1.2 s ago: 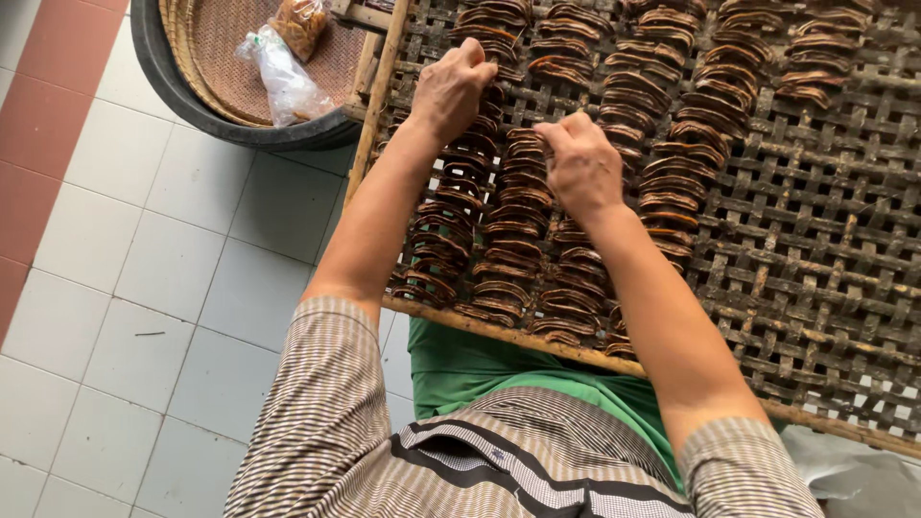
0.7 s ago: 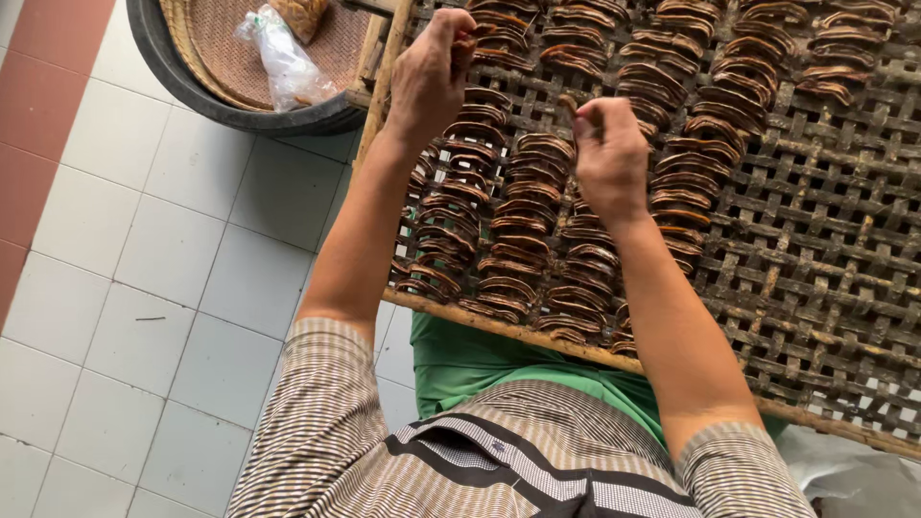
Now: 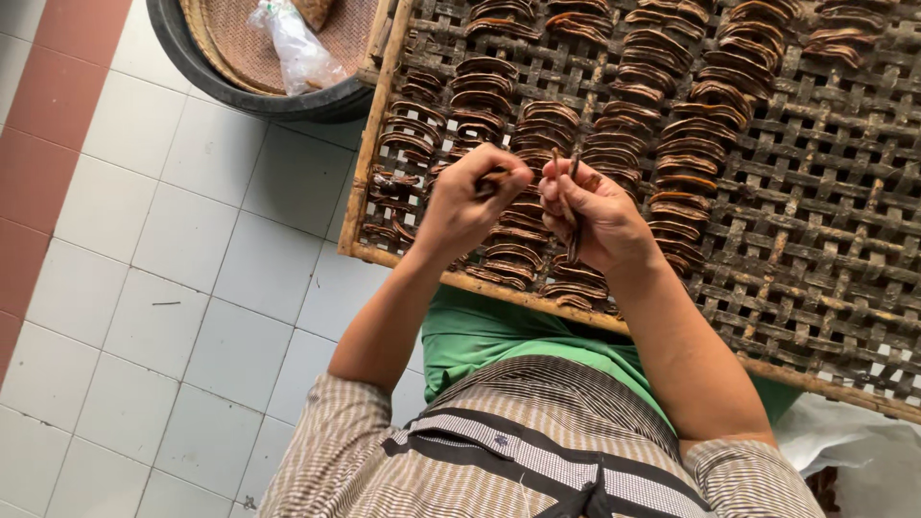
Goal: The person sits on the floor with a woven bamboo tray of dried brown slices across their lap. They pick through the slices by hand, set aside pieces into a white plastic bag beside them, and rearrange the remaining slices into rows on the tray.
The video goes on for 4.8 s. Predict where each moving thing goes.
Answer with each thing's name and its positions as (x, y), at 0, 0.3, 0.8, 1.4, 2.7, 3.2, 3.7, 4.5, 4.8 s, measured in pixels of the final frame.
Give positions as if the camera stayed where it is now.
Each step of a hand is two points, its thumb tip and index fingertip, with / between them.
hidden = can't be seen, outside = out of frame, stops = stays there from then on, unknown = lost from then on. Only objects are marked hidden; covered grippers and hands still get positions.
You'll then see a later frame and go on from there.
small bunch of dark dried slices: (492, 180) (317, 272) (385, 329) (432, 259) (340, 289) (366, 332) hidden hidden hidden
bunch of curved brown dried slices: (567, 201) (608, 140) (539, 105) (552, 172) (589, 207) hidden hidden (556, 124) (564, 128)
single curved brown dried slice: hidden hidden hidden hidden hidden (449, 337) (449, 337) (449, 311) (450, 301)
left hand: (523, 179)/(519, 175) (343, 239)/(352, 242) (389, 316)/(397, 300) (460, 240)/(463, 232) (342, 252)/(344, 242) (362, 309)/(366, 315) (445, 322)/(442, 322) (450, 294)/(453, 300) (453, 293)/(448, 295)
right hand: (570, 173)/(555, 166) (616, 99)/(595, 111) (560, 111)/(544, 98) (549, 168)/(541, 164) (585, 207)/(570, 197) (571, 184)/(568, 188) unknown

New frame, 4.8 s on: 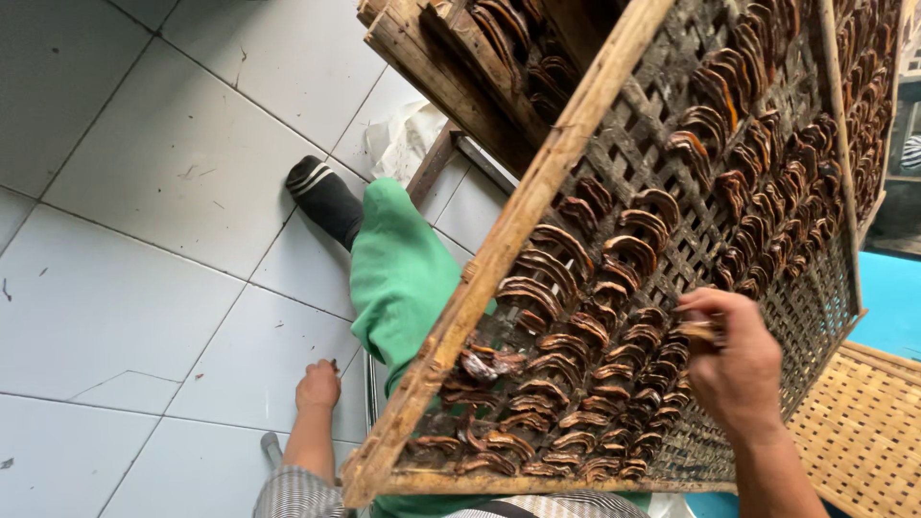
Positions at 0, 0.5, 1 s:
small bunch of dark dried slices: hidden (225, 456) outside
bunch of curved brown dried slices: (698, 329) (737, 209) (750, 227)
left hand: (342, 357)/(330, 355) (224, 404)/(206, 378) outside
right hand: (699, 317)/(706, 303) (744, 211)/(758, 189) (755, 241)/(783, 223)

